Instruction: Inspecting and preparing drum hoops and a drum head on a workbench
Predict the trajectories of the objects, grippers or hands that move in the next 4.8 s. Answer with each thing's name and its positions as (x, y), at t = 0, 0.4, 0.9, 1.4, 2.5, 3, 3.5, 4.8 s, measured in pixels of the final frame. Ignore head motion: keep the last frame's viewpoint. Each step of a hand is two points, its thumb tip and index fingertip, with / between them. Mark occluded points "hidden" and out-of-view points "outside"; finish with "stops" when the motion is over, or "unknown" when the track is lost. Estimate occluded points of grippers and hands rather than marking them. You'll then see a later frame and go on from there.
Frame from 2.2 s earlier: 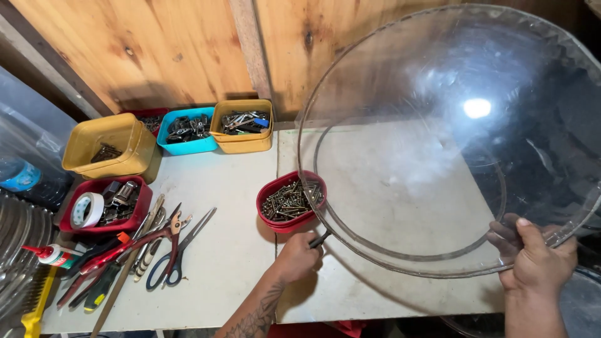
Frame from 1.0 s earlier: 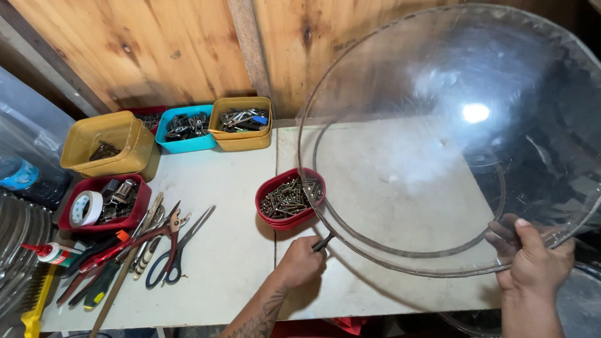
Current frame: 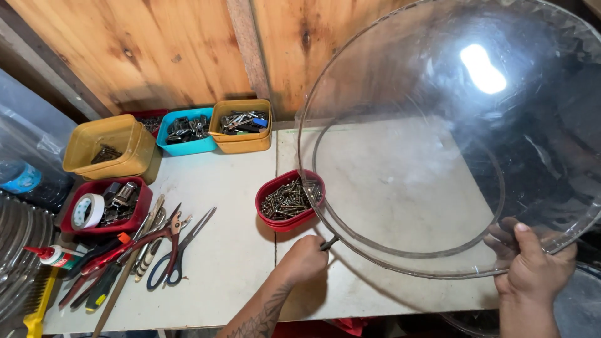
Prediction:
clear drum head: (454, 134) (456, 149) (459, 154) (459, 145) (455, 146) (453, 139) (456, 155) (451, 143)
small dark metal nippers: (328, 244) (319, 247) (314, 249) (322, 243) stops
left hand: (321, 256)/(328, 262) (313, 257)/(322, 262) (313, 265)/(317, 268) (311, 259)/(319, 262) stops
right hand: (519, 223)/(540, 230) (544, 237)/(529, 231) (546, 222)/(560, 217) (550, 226)/(574, 227) (541, 225)/(562, 227) (542, 229)/(564, 232) (534, 231)/(556, 235) (535, 228)/(558, 231)

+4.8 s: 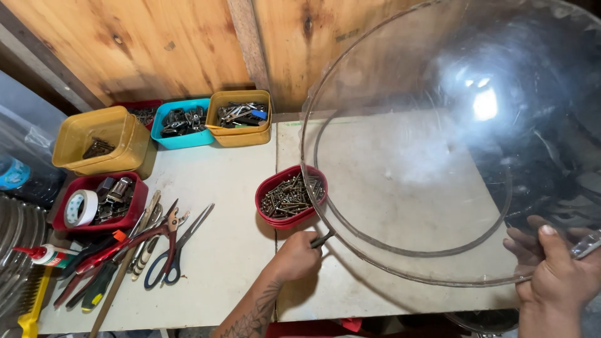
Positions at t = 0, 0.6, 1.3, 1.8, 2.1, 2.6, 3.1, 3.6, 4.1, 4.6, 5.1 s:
clear drum head: (460, 139) (458, 150) (440, 191) (449, 187) (450, 186) (429, 196) (430, 202) (436, 198) (445, 193) (447, 191) (443, 194)
small dark metal nippers: (320, 240) (312, 246) (311, 227) (309, 194) (308, 194) (308, 214) (303, 235) (317, 259) (313, 267) (304, 283) (304, 283)
curved silver rim strip: hidden hidden hidden hidden hidden hidden hidden hidden (361, 210) (377, 215) (383, 226)
left hand: (314, 254)/(321, 257) (313, 256)/(322, 261) (328, 227)/(326, 229) (334, 194)/(329, 199) (335, 190)/(330, 196) (330, 212)/(323, 219) (308, 234)/(308, 244) (321, 242)/(310, 231) (350, 211)/(338, 209) (367, 222)/(361, 218) (385, 233)/(377, 228)
right hand: (546, 230)/(570, 233) (540, 225)/(565, 216) (524, 231)/(526, 226) (572, 219)/(550, 211) (578, 214)/(550, 207) (527, 250)/(526, 237) (521, 248)/(518, 246) (539, 246)/(533, 242) (555, 256)/(540, 240) (557, 254)/(546, 240) (549, 264)/(535, 245)

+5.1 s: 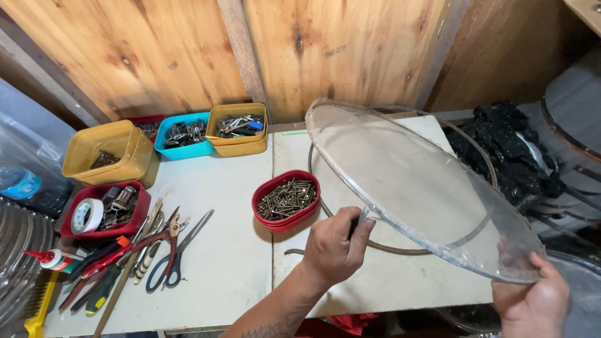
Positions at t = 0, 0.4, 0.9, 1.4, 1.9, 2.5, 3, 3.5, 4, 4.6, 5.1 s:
clear drum head: (425, 191) (417, 183) (436, 194) (424, 187) (426, 192) (433, 192) (440, 197) (418, 188) (432, 194) (425, 191) (419, 187)
curved silver rim strip: (366, 216) (402, 281) (357, 212) (378, 279) (374, 278) (341, 207) (338, 209) (385, 272) (334, 211) (327, 206) (322, 205)
left hand: (368, 222)/(361, 219) (372, 223)/(373, 237) (357, 217)/(357, 213) (355, 223)/(356, 223) (352, 221)/(350, 223) (338, 213)/(341, 214) (334, 214)/(336, 208) (342, 211)/(338, 217) (332, 214)/(333, 214) (326, 209)/(327, 207) (325, 212)/(323, 213)
right hand: (532, 256)/(519, 239) (512, 258)/(503, 240) (533, 253)/(523, 242) (502, 259)/(498, 256) (490, 263)/(486, 261) (508, 258)/(512, 259) (517, 256)/(518, 261) (472, 260)/(458, 268) (504, 256)/(503, 259) (499, 251)/(495, 254) (486, 252)/(475, 259)

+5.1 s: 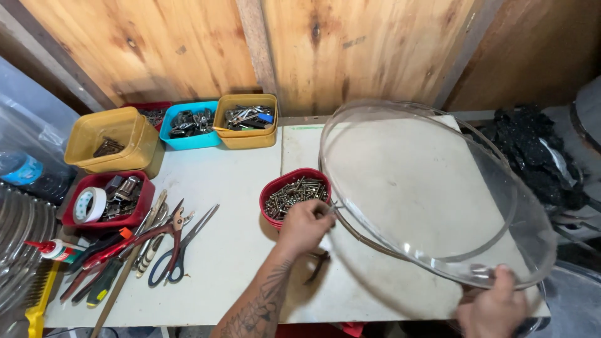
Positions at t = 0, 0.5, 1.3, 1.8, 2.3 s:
clear drum head: (438, 195) (421, 185) (449, 207) (453, 209) (460, 215)
curved silver rim strip: (333, 209) (339, 244) (298, 218) (258, 219) (249, 190)
left hand: (336, 217)/(334, 218) (340, 213)/(335, 222) (308, 214)/(293, 229) (306, 236)/(304, 228) (244, 231)/(250, 219)
right hand: (504, 267)/(491, 273) (474, 267)/(452, 276) (527, 266)/(528, 276) (538, 275)/(529, 276) (537, 283)/(532, 283)

